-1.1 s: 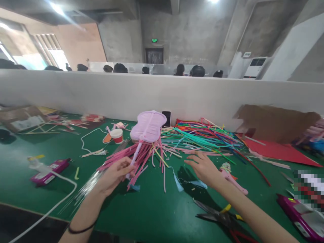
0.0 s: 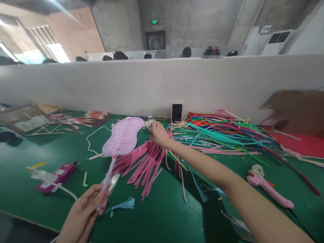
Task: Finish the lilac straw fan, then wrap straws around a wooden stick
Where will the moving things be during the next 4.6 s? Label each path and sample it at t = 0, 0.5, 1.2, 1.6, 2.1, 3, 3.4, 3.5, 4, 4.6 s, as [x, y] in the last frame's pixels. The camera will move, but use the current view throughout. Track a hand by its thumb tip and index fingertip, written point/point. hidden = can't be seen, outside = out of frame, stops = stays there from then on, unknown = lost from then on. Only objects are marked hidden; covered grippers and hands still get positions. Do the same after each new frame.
lilac fan with handle: [123, 137] [115, 139] [122, 144] [148, 151] [151, 143] stops
bunch of pink fuzzy straws: [144, 161] [145, 161] [148, 164] [162, 153] [144, 164] [157, 161] stops
thin metal wire: hidden hidden hidden hidden hidden hidden hidden [223, 168] [224, 167] [232, 172]
left hand: [107, 193]/[107, 188] [92, 206]/[91, 197] [104, 206]/[103, 198] [136, 188]/[134, 190] [114, 177]/[112, 176] [146, 171]/[147, 167] [216, 189]/[209, 193] [218, 186]/[210, 189] [216, 184]/[212, 191] [220, 192]/[214, 198]
right hand: [151, 138]/[150, 129] [161, 157]/[145, 147] [160, 150]/[153, 149] [166, 140]/[160, 137] [166, 155]/[152, 146] [205, 205]/[195, 192] [218, 178]/[211, 177] [217, 176]/[211, 175] [221, 173]/[216, 171] [235, 166]/[231, 165]

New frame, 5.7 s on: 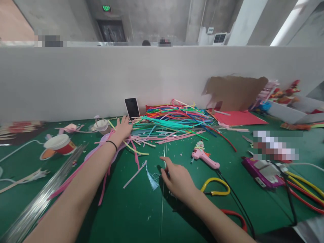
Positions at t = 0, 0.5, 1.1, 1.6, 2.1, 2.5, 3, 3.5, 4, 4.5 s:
thin metal wire: [164, 182] [162, 193] stops
wooden stick: hidden hidden [117, 104] [170, 144] [165, 147] [180, 156] [208, 149] [168, 198] [165, 199] [160, 196]
red and clear stick wrapper: hidden hidden [111, 105] [164, 143] [166, 155] [175, 169] [176, 167] [142, 151] stops
left hand: [130, 129]/[132, 127] [128, 122]/[127, 121] [104, 106]/[101, 105] [147, 137]/[146, 137] [168, 177]/[167, 187] [169, 182]/[167, 192] [154, 171]/[153, 181] [133, 159]/[135, 149] [171, 185]/[161, 188] [162, 183]/[158, 190]
right hand: [163, 170]/[160, 159] [166, 173]/[162, 164] [165, 170]/[162, 167] [175, 154]/[174, 145] [164, 164]/[161, 172] [187, 149]/[178, 148] [223, 142]/[215, 141] [168, 169]/[170, 165] [161, 172]/[167, 174] [171, 158]/[170, 154]

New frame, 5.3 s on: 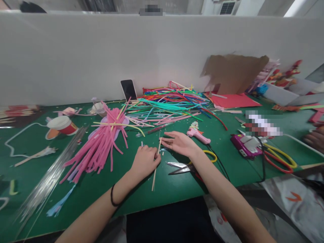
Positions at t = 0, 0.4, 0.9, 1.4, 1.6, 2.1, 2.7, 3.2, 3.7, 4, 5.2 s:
thin metal wire: [162, 169] [162, 169] [157, 162] [163, 138] [164, 131] [167, 123] [151, 117] [158, 118] [158, 118] [159, 120] [165, 122]
wooden stick: [156, 165] [152, 161] [150, 152] [152, 151] [152, 152] [150, 153] [150, 150] [152, 152] [148, 153] [149, 150] [150, 146]
left hand: [159, 154]/[155, 160] [158, 150]/[155, 160] [155, 143]/[151, 156] [155, 142]/[154, 154] [155, 141]/[155, 153] [154, 141]/[153, 154] [151, 139]/[153, 152] [156, 142]/[155, 153] [155, 140]/[154, 152] [153, 140]/[157, 149] [154, 142]/[156, 147]
right hand: [169, 134]/[167, 134] [167, 135]/[165, 132] [158, 142]/[162, 143] [161, 134]/[161, 135] [162, 132]/[161, 131] [165, 122]/[164, 123] [155, 122]/[157, 123] [156, 126]/[158, 127] [154, 130]/[153, 131] [156, 127]/[157, 131] [162, 123]/[159, 126]

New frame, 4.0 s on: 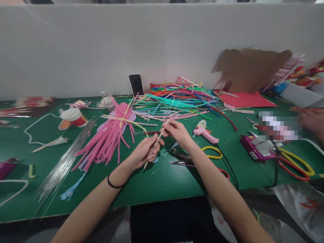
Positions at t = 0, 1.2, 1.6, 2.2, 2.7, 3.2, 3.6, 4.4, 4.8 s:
thin metal wire: [171, 114] [175, 117] [174, 115] [167, 118] [164, 121] [163, 120] [163, 120] [143, 111] [138, 112]
wooden stick: [155, 145] [157, 142] [156, 139] [155, 152] [146, 155] [145, 156] [148, 157] [139, 145] [139, 144]
red and clear stick wrapper: [152, 133] [152, 133] [152, 133] [152, 133] [152, 133] [152, 133] [152, 133] [154, 135] [163, 125]
left hand: [159, 135]/[163, 145] [161, 138]/[162, 143] [160, 136]/[164, 138] [162, 144]/[165, 142] [157, 137]/[157, 145] [156, 136]/[159, 144] [158, 137]/[159, 142] [144, 127]/[144, 129] [142, 127]/[142, 130]
right hand: [163, 123]/[164, 127] [169, 119]/[166, 122] [172, 118]/[166, 119] [163, 125]/[161, 126] [159, 128]/[156, 129] [158, 129]/[157, 130] [158, 129]/[157, 130] [161, 136]/[160, 132] [168, 130]/[168, 127]

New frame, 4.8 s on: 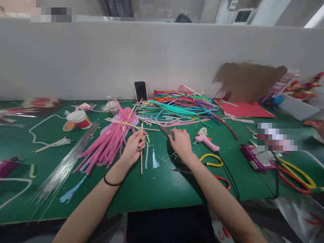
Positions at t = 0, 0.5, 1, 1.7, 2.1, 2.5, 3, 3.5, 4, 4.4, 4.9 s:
thin metal wire: [143, 117] [139, 124] [141, 118] [141, 116] [141, 118] [144, 117] [131, 107] [122, 114] [122, 118] [130, 123] [167, 127]
wooden stick: [142, 148] [141, 151] [139, 152] [138, 151] [139, 151] [140, 152] [137, 149] [135, 149] [134, 146] [138, 152] [142, 162]
wooden stick: hidden hidden hidden [156, 99] [162, 117] [165, 124] [153, 142] [153, 149] [147, 148] [149, 154] [171, 127]
red and clear stick wrapper: hidden hidden hidden [157, 104] [161, 124] [162, 130] [156, 154] [157, 158] [205, 184] [154, 115] [156, 117]
left hand: [146, 132]/[145, 135] [143, 133]/[143, 136] [143, 133]/[144, 136] [143, 133]/[144, 135] [143, 133]/[145, 135] [145, 134]/[146, 136] [141, 129]/[145, 130] [140, 130]/[137, 133] [136, 128]/[133, 131] [144, 132]/[143, 134] [155, 138]/[158, 143]
right hand: [170, 136]/[170, 133] [144, 113]/[144, 114] unknown

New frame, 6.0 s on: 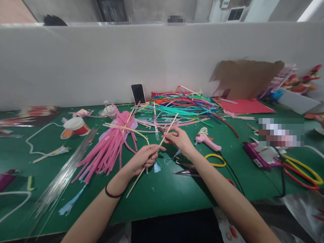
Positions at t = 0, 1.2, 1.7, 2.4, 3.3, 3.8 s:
wooden stick: [140, 175] [137, 177] [137, 177] [140, 175] [145, 166] [145, 164]
right hand: [164, 133]/[167, 132] [167, 130]/[171, 130] [166, 129]/[169, 130] [160, 135]/[160, 137] [160, 140]/[159, 141] [161, 136]/[159, 139]

